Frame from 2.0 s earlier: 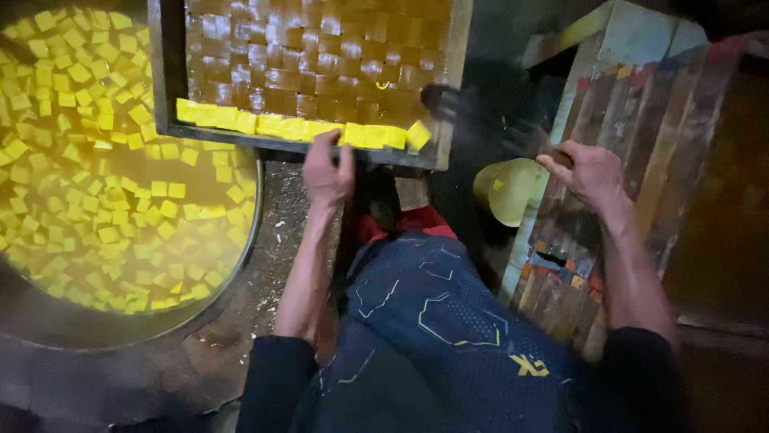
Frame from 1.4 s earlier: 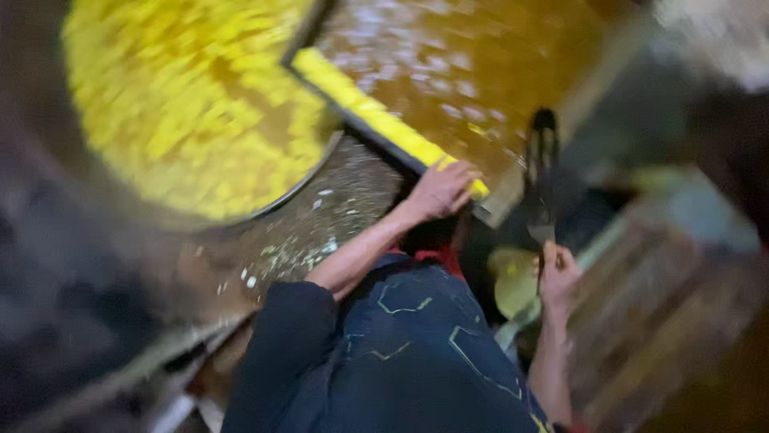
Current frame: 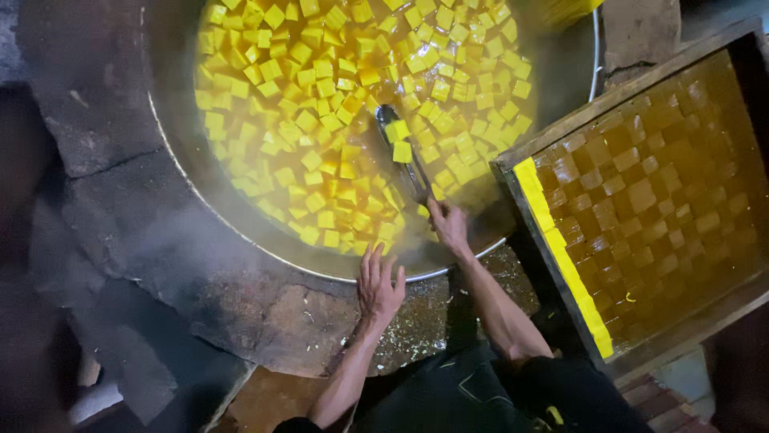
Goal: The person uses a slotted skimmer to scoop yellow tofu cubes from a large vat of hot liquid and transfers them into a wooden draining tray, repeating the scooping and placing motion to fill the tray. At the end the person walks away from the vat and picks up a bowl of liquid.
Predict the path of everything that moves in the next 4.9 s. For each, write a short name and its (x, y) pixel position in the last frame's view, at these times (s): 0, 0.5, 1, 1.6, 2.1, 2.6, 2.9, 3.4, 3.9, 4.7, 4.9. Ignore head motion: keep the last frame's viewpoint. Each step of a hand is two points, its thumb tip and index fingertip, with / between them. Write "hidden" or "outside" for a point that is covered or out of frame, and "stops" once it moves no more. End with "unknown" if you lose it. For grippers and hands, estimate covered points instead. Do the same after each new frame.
black slotted skimmer: (406, 161) (390, 145) (443, 153) (575, 222) (593, 247) (593, 279) (589, 282) (607, 279) (441, 186) (394, 135) (395, 140)
scoop of yellow tofu cubes: (399, 141) (363, 121) (426, 114) (561, 188) (557, 198) (552, 197) (550, 194) (551, 181) stops
left hand: (402, 270)/(393, 257) (398, 269)/(391, 256) (393, 268)/(388, 260) (441, 258)/(439, 249) (489, 240)/(492, 227) (561, 187)/(574, 183) (563, 172)/(577, 172) (462, 209)/(471, 193) (409, 272)/(388, 248) (412, 278)/(388, 255) (410, 278)/(387, 255)
right hand: (425, 194)/(425, 203) (397, 157)/(409, 163) (480, 219)/(476, 216) (577, 269)/(587, 273) (587, 298)/(603, 304) (587, 341)/(599, 345) (593, 335)/(599, 342) (629, 333)/(631, 328) (473, 236)/(471, 236) (403, 165)/(411, 169) (402, 164)/(412, 164)

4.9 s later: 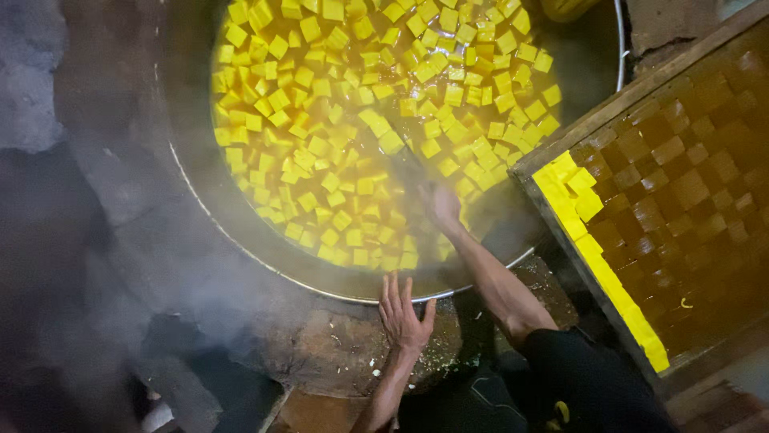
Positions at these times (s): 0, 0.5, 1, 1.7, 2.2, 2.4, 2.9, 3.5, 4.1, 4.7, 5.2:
black slotted skimmer: (404, 158) (409, 163) (423, 166) (547, 170) (695, 319) (682, 316) (655, 278) (705, 312) (606, 226) (443, 170) (412, 126)
scoop of yellow tofu cubes: (381, 131) (400, 145) (414, 145) (536, 126) (684, 294) (666, 291) (614, 254) (608, 242) (611, 244) stops
left hand: (432, 300)/(406, 277) (429, 299)/(408, 278) (428, 302)/(403, 280) (417, 294)/(392, 275) (536, 308)/(523, 285) (579, 327)/(568, 303) (542, 335)/(530, 317) (651, 273)/(656, 244) (475, 271)/(452, 255) (441, 276)/(416, 253) (442, 282)/(420, 261)
right hand: (414, 182)/(425, 180) (429, 210)/(430, 215) (429, 194)/(432, 208) (563, 250)/(553, 243) (716, 398)/(716, 390) (708, 384)/(707, 376) (652, 332)/(669, 331) (685, 368)/(691, 366) (611, 311)/(609, 308) (457, 191)/(468, 201) (424, 149)/(439, 151)

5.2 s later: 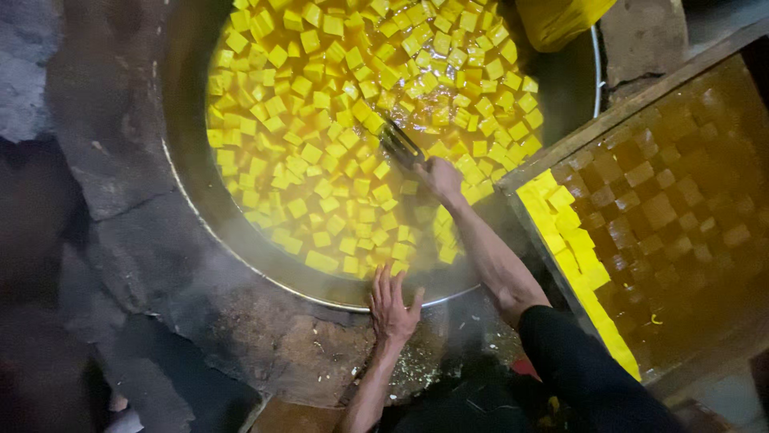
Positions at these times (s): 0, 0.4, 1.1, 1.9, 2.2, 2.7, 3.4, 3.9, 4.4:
black slotted skimmer: (399, 141) (392, 158) (377, 119) (643, 325) (639, 343) (649, 301) (411, 142) (394, 156) (398, 177)
scoop of yellow tofu cubes: (367, 117) (375, 127) (357, 84) (612, 277) (582, 299) (593, 305) (612, 315) stops
left hand: (422, 291)/(401, 270) (420, 293)/(401, 274) (416, 291)/(398, 274) (456, 299)/(451, 283) (521, 311)/(523, 297) (432, 308)/(423, 293) (423, 286)/(409, 270) (422, 291)/(410, 275) (421, 292)/(411, 278)
right hand: (409, 163)/(424, 166) (414, 196)/(416, 203) (402, 154)/(400, 164) (660, 395)/(661, 389) (648, 403)/(660, 405) (650, 384)/(658, 376) (424, 183)/(433, 181) (398, 177)/(406, 186) (412, 211)/(419, 219)

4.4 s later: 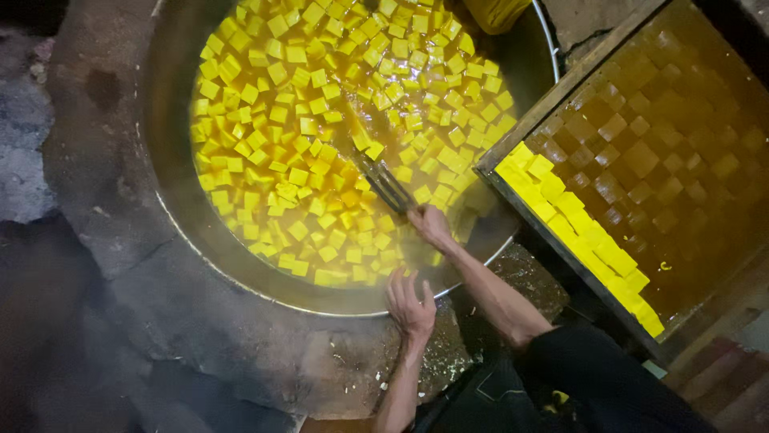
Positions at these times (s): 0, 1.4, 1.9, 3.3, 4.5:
black slotted skimmer: (382, 178) (520, 195) (719, 360) (423, 206) (368, 180)
scoop of yellow tofu cubes: (364, 142) (491, 155) (672, 310) (666, 314) (666, 314)
left hand: (427, 283)/(414, 272) (402, 296)/(387, 282) (498, 283)/(493, 270) (432, 276)/(411, 261) (440, 288)/(426, 276)
right hand: (402, 208)/(411, 215) (560, 266)/(562, 260) outside/(754, 426) (456, 228)/(464, 236) (393, 199)/(403, 206)

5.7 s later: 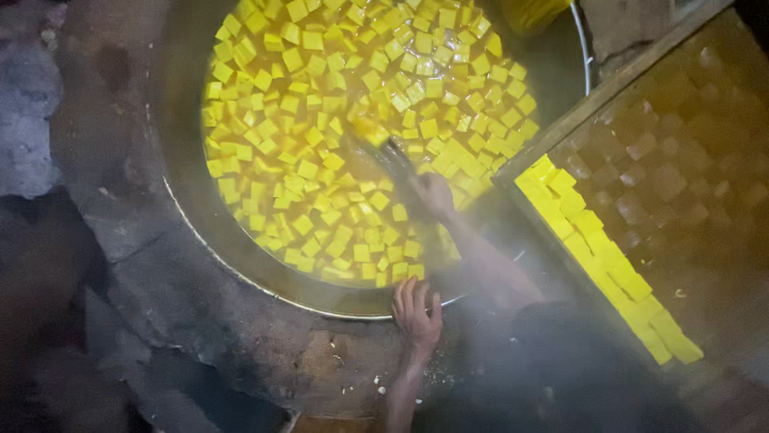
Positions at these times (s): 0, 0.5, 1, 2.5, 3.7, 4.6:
black slotted skimmer: (390, 155) (437, 133) (602, 208) (407, 172) (394, 132) (365, 142)
scoop of yellow tofu cubes: (369, 131) (410, 92) (573, 166) (572, 174) stops
scoop of yellow tofu cubes: hidden hidden hidden hidden (387, 118) (359, 131)
left hand: (437, 296)/(425, 284) (420, 292)/(410, 280) (448, 274)/(441, 260) (433, 297)/(407, 274) (431, 302)/(414, 284) (425, 296)/(406, 280)
right hand: (404, 177)/(414, 177) (484, 198)/(479, 203) (620, 256)/(629, 252) (417, 187)/(430, 183) (407, 177)/(417, 177) (402, 192)/(403, 195)

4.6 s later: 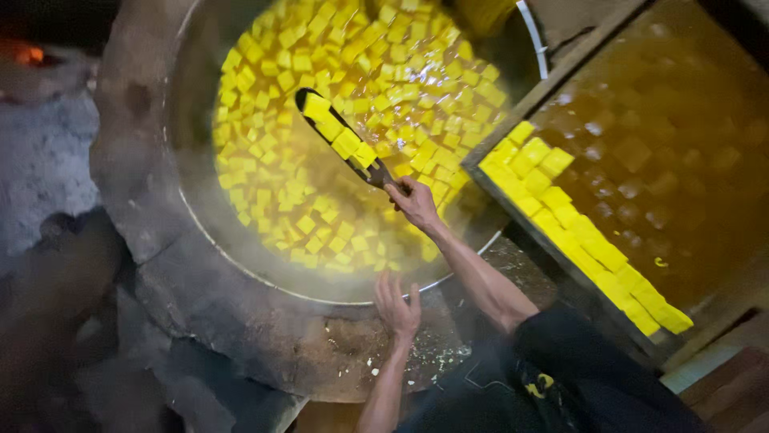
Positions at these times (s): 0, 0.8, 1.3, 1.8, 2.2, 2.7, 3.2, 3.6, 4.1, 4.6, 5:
black slotted skimmer: (346, 141) (616, 206) (598, 202) (706, 270) (697, 296) (687, 308) (536, 182) (415, 201) (393, 169) (362, 159) (399, 183)
scoop of yellow tofu cubes: (339, 131) (595, 210) (593, 217) (605, 222) (610, 226) (598, 228) (599, 217) (601, 206) stops
scoop of yellow tofu cubes: hidden hidden hidden hidden hidden hidden hidden hidden (368, 144) (335, 135) (387, 173)
left hand: (416, 282)/(398, 269) (474, 283)/(465, 272) (493, 295)/(483, 281) (598, 199)/(611, 190) (596, 217)/(618, 192) (603, 202)/(609, 194) (434, 233)/(424, 228) (417, 281)/(391, 260) (418, 290)/(391, 271) (417, 293)/(391, 275) (414, 295)/(391, 278)
right hand: (383, 184)/(386, 187) (632, 271)/(646, 270) (626, 264)/(640, 255) (701, 349)/(718, 346) (686, 373)/(698, 370) (665, 382)/(675, 378) (564, 273)/(564, 268) (439, 224)/(453, 233) (402, 190)/(417, 189) (385, 185)/(394, 184) (414, 213)/(427, 216)

